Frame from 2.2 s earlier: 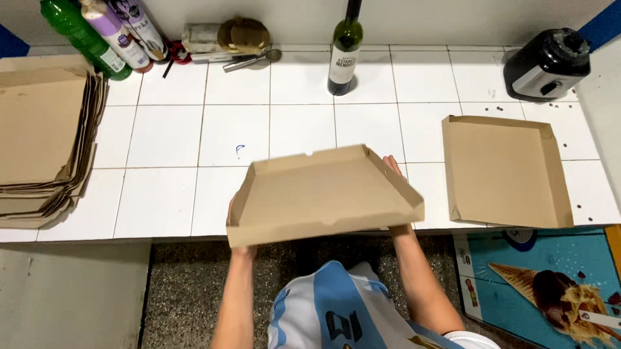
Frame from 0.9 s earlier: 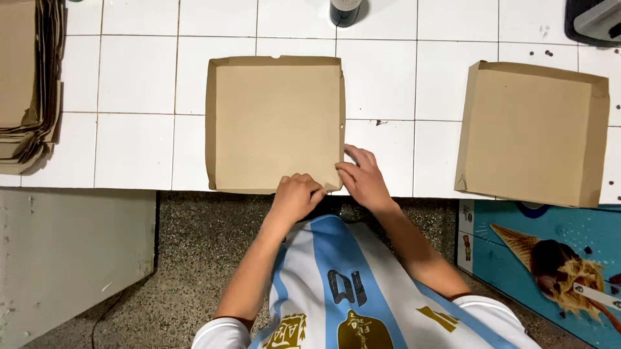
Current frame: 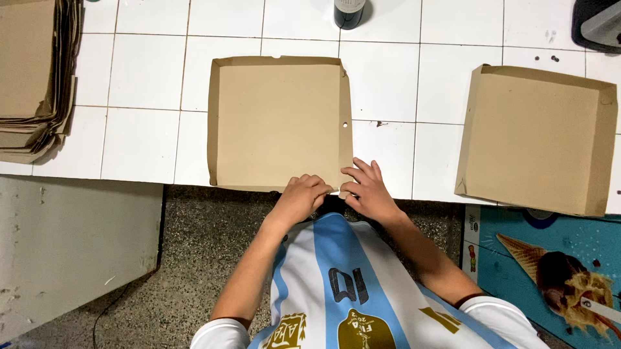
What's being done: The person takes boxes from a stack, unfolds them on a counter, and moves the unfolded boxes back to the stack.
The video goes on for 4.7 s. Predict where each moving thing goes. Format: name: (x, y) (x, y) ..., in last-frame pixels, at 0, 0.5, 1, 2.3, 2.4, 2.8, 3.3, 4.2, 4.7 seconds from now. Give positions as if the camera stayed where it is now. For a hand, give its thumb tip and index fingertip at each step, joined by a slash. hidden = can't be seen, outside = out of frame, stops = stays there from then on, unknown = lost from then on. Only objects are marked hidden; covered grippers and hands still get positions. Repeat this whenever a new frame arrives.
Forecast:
brown cardboard pizza box: (279, 124) (284, 120) (284, 118) (196, 111) (199, 107) (207, 101) (202, 108) (214, 110) (207, 109)
left hand: (325, 196)/(326, 194) (333, 194)/(333, 192) (220, 176)/(233, 167) (240, 167)/(244, 169) (242, 164)/(245, 166) (245, 161)/(247, 165) (243, 159)/(245, 164) (185, 172)/(191, 165) (149, 168)/(160, 158)
right hand: (347, 195)/(343, 191) (331, 196)/(329, 186) (340, 187)/(336, 174) (254, 175)/(252, 170) (254, 172)/(252, 168) (255, 171)/(254, 169) (258, 171)/(260, 172) (266, 168)/(269, 155) (174, 179)/(176, 170)

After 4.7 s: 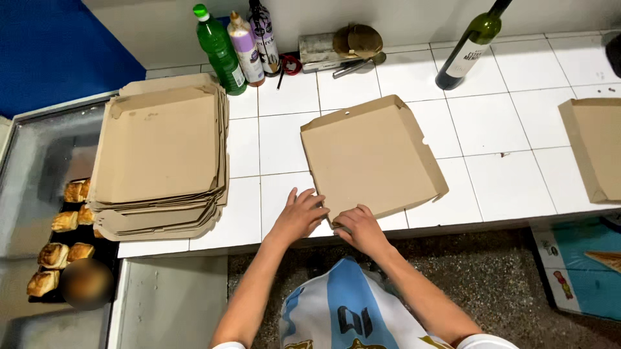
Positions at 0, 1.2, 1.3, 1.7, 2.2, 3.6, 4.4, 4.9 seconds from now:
brown cardboard pizza box: (371, 162) (359, 155) (360, 153) (358, 145) (346, 141) (355, 138) (350, 140) (350, 151)
left hand: (320, 223)/(328, 212) (331, 205)/(326, 206) (331, 205)/(326, 206) (311, 191)/(319, 187) (354, 193)/(355, 195) (350, 200)/(349, 203) (352, 199)/(351, 201) (341, 191)/(332, 181)
right hand: (336, 231)/(335, 223) (334, 228)/(337, 231) (335, 228)/(333, 220) (360, 226)/(361, 224) (370, 198)/(370, 185) (353, 212)/(358, 209) (366, 220)/(369, 219) (388, 197)/(394, 185)

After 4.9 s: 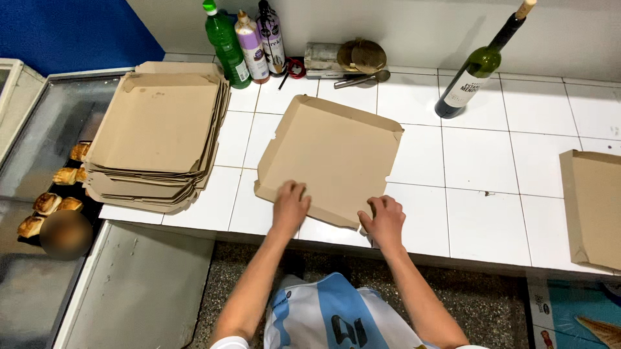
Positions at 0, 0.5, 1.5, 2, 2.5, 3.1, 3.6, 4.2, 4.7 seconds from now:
brown cardboard pizza box: (330, 161) (334, 169) (87, 110) (80, 98) (98, 100) (98, 103) (75, 93) (93, 99) (95, 101)
left hand: (310, 198)/(305, 187) (283, 191)/(267, 178) (95, 149)/(98, 148) (107, 144)/(104, 126) (110, 130)/(114, 121) (118, 143)/(117, 132) (141, 154)/(149, 143) (176, 168)/(176, 172) (175, 186)/(187, 170)
right hand: (360, 214)/(369, 203) (376, 213)/(402, 187) (209, 155)/(217, 137) (193, 154)/(202, 142) (213, 145)/(213, 128) (209, 152)/(208, 141) (192, 139)/(191, 127) (203, 162)/(199, 157) (203, 170)/(195, 158)

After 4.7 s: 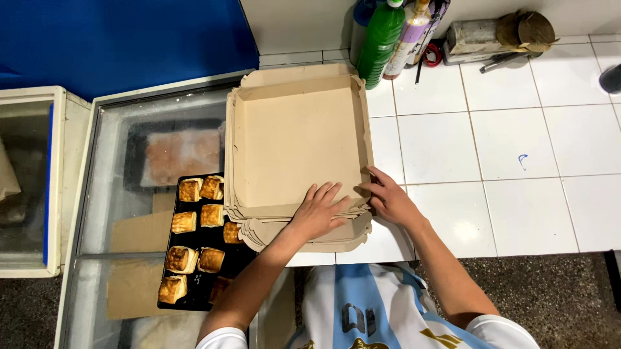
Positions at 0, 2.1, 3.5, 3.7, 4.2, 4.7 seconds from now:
brown cardboard pizza box: (299, 147) hidden hidden (273, 142) stops
brown cardboard pizza box: hidden outside outside outside outside (620, 175)
left hand: (347, 221)/(349, 199) outside outside outside (615, 269)/(590, 234) (497, 216)/(482, 197)
right hand: (374, 197)/(360, 185) outside outside outside outside outside

